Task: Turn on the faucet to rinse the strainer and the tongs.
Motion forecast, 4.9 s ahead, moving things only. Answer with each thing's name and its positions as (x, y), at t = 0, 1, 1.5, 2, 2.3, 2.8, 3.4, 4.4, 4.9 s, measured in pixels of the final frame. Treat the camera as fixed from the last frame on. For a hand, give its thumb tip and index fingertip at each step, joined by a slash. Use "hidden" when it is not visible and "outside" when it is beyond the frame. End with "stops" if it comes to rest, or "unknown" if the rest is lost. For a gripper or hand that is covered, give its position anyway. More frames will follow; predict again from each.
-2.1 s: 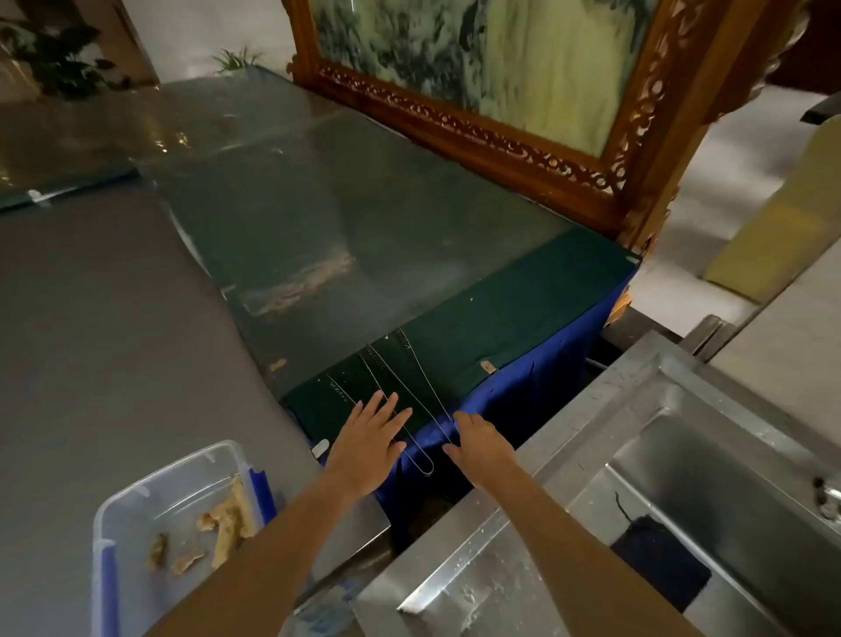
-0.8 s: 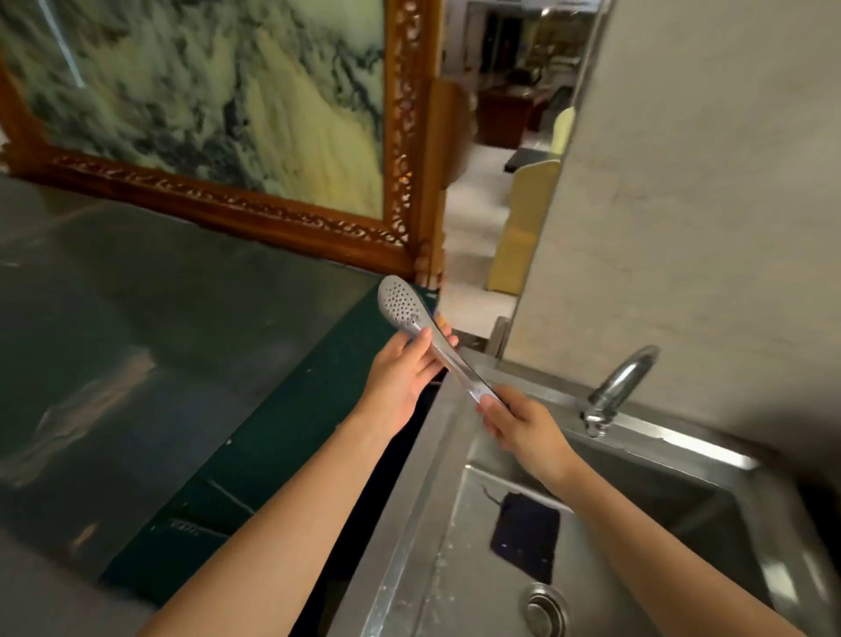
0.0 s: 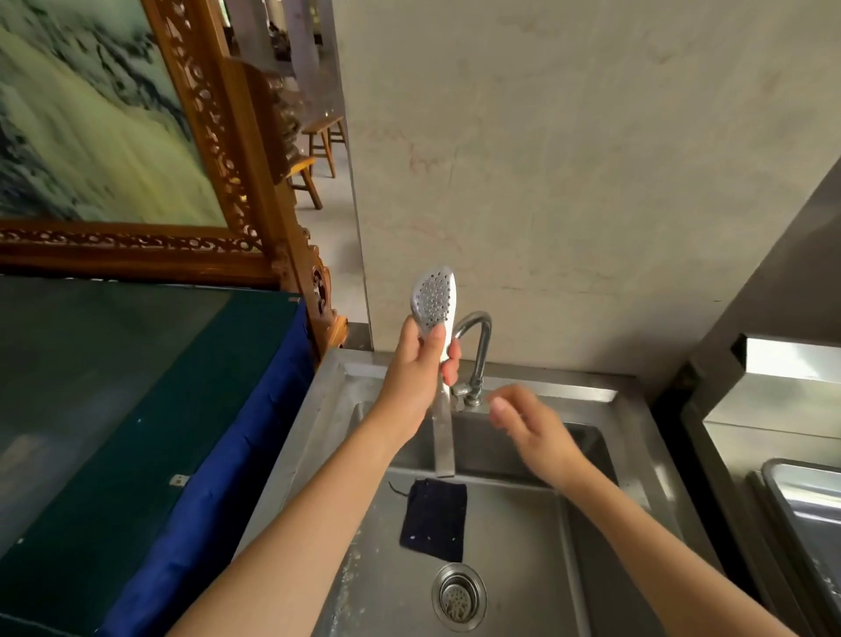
perforated steel tongs: (440, 374) (420, 494) (426, 494) (426, 498) (422, 495) (419, 478) (417, 456) (405, 461) (404, 464)
left hand: (443, 324)/(452, 322) (426, 460)/(430, 466) (434, 460)/(436, 468) (436, 464)/(438, 470) (433, 461)/(436, 467) (433, 445)/(435, 458) (426, 447)/(430, 463) (395, 465)/(399, 472) (395, 470)/(396, 476)
right hand: (490, 402)/(485, 406) (472, 411)/(459, 377) (453, 396)/(456, 385) (453, 395)/(459, 390) (459, 398)/(460, 380) (427, 411)/(440, 429) (431, 393)/(442, 408) (439, 406)/(427, 406) (413, 420)/(422, 412)

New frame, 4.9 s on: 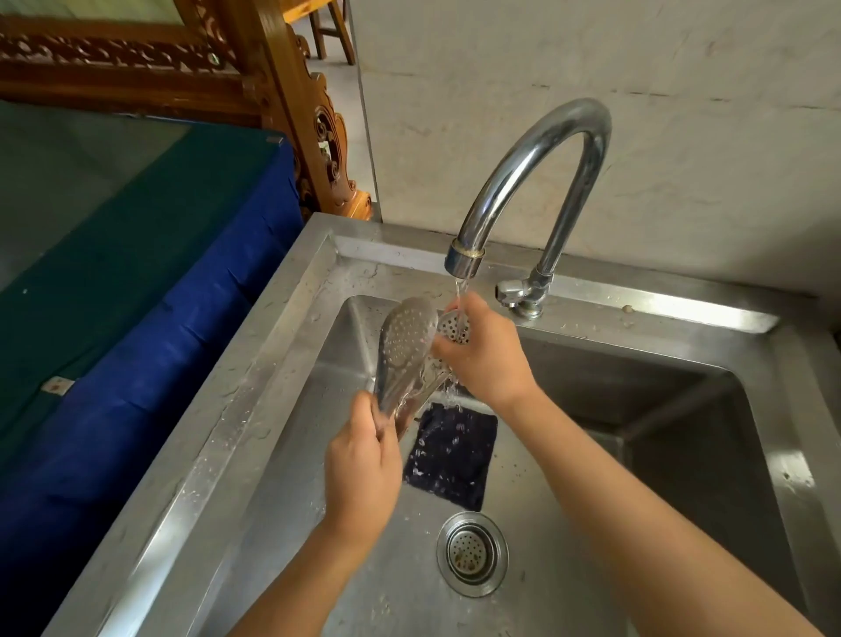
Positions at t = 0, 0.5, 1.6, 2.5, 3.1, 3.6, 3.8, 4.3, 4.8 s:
perforated steel tongs: (397, 407) (408, 392) (490, 373) (465, 305) (440, 333) (468, 328) (471, 323) (480, 356) (479, 369)
left hand: (386, 409)/(388, 418) (403, 372)/(406, 397) (491, 363)/(505, 352) (466, 309)/(479, 287) (431, 311)/(437, 295) (447, 291)/(468, 295) (462, 300)/(482, 298) (497, 374)/(497, 328) (473, 302)/(485, 328)
right hand: (423, 331)/(440, 319) (463, 301)/(468, 298) (500, 441)/(477, 465) (497, 347)/(460, 370) (466, 372)/(441, 412) (514, 368)/(493, 406) (506, 373)/(497, 403) (479, 416)/(487, 443) (485, 431)/(487, 464)

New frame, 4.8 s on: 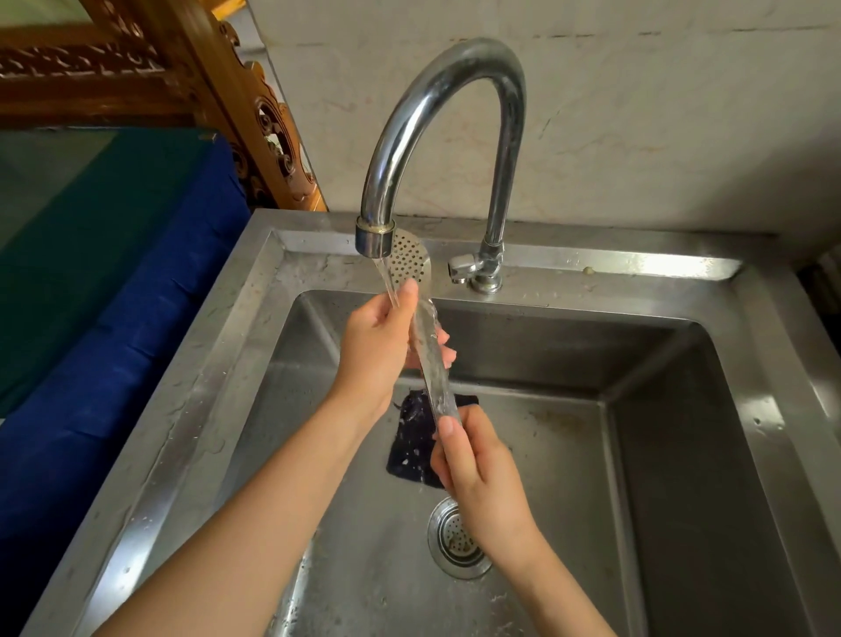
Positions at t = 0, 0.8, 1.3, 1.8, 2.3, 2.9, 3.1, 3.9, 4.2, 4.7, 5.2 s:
perforated steel tongs: (428, 352) (443, 407) (431, 393) (429, 399) (402, 344) (384, 306) (424, 374) (440, 416) (445, 430) (417, 436) (432, 615)
left hand: (413, 282)/(431, 309) (446, 285)/(448, 299) (432, 291)/(388, 255) (395, 263)/(457, 300) (384, 235)/(409, 272) (397, 231)/(414, 251) (427, 281)/(454, 313) (412, 289)/(409, 307) (407, 288)/(420, 285) (406, 276)/(424, 301) (392, 602)/(388, 562)
right hand: (440, 416)/(447, 450) (434, 486)/(449, 515) (417, 423)/(436, 447) (420, 436)/(437, 468) (407, 348)/(407, 407) (421, 331)/(407, 352) (444, 394)/(425, 421) (472, 403)/(455, 448) (434, 433)/(443, 459) (409, 396)/(413, 410) (461, 598)/(457, 564)

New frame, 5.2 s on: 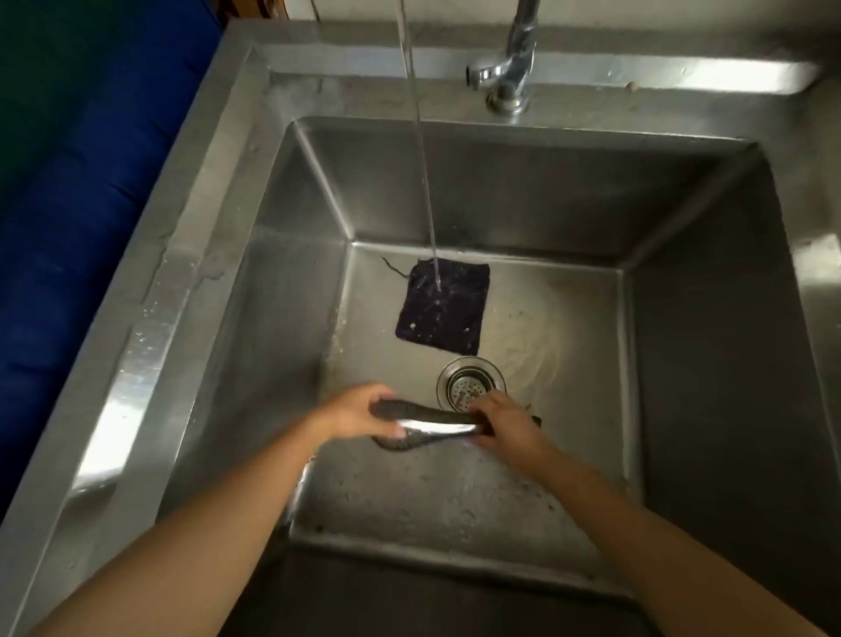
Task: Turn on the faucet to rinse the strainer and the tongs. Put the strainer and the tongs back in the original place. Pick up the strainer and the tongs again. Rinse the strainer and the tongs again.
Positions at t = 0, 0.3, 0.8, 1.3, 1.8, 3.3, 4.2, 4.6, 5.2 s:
perforated steel tongs: (444, 426) (440, 460) (448, 455) stops
perforated steel tongs: hidden hidden outside outside outside (419, 237) (394, 249) (377, 231) (376, 234)
left hand: (404, 434)/(399, 406) (398, 478)/(401, 431) (379, 415)/(369, 391) outside outside (392, 155)/(411, 170) (378, 185)/(403, 209) (348, 170)/(371, 204) (346, 172)/(372, 206)
right hand: (468, 437)/(465, 410) (467, 466)/(464, 439) (425, 404)/(431, 372) (9, 287)/(40, 271) outside (414, 292)/(420, 321) (395, 115)/(404, 139) (386, 106)/(406, 126) (369, 126)/(396, 135)

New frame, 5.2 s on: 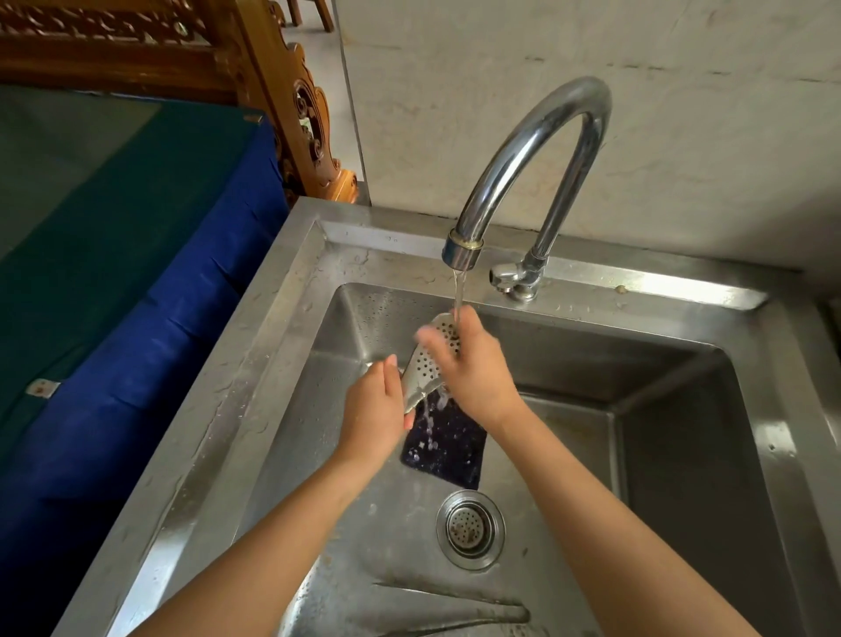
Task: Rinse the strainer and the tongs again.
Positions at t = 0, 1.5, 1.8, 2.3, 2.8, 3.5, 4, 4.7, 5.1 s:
perforated steel tongs: (405, 398) (393, 394) (405, 399) (406, 424) (403, 404) (474, 353) (448, 301) (455, 325) (458, 351)
left hand: (389, 353)/(408, 384) (385, 371)/(384, 379) (412, 360)/(418, 377) (397, 319)/(452, 389) (425, 315)/(438, 376) (484, 242)/(486, 295) (464, 240)/(477, 246) (480, 283)/(495, 281) (486, 256)/(489, 294)
right hand: (416, 331)/(437, 337) (435, 335)/(436, 323) (473, 301)/(454, 321) (416, 271)/(429, 302) (424, 298)/(431, 304) (444, 409)/(424, 414) (449, 322)/(427, 381) (466, 365)/(458, 378) (448, 340)/(421, 403)

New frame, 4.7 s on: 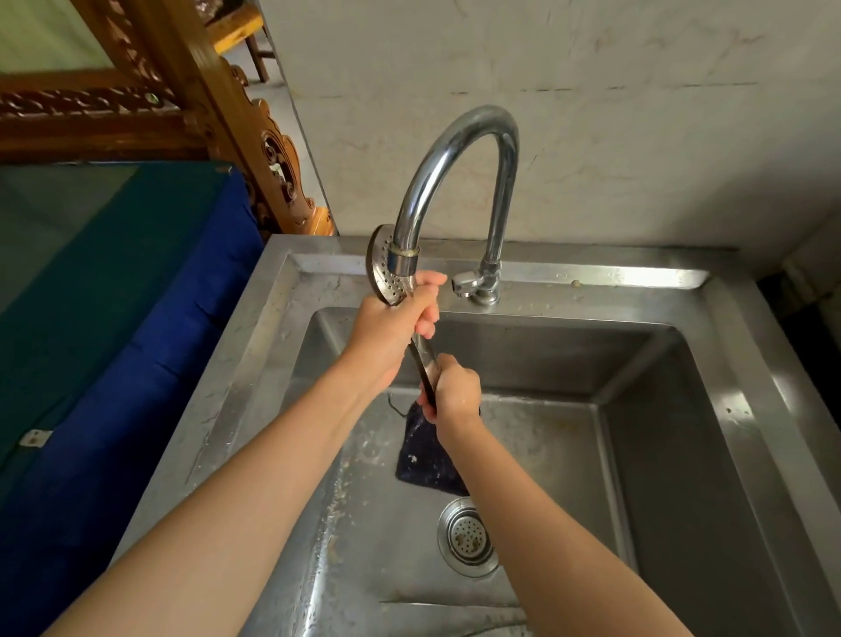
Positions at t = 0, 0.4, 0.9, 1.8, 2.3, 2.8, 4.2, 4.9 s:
perforated steel tongs: (459, 619) (459, 619) (459, 619) (459, 619) (459, 619) (459, 619) (444, 454) (459, 393)
perforated steel tongs: (413, 328) (410, 349) (434, 366) (439, 378) (434, 374) (438, 369) (352, 372) (417, 416)
left hand: (435, 290)/(446, 286) (434, 264)/(441, 297) (431, 267)/(454, 291) (416, 292)/(442, 281) (418, 287)/(418, 295) (451, 302)/(465, 298) (335, 265)/(370, 293) (366, 325)/(412, 343)
right hand: (439, 370)/(430, 381) (416, 347)/(395, 407) (445, 388)/(436, 435) (446, 382)/(439, 452) (435, 383)/(432, 418) (434, 392)/(430, 423) (468, 464)/(468, 446) (474, 409)/(471, 430)

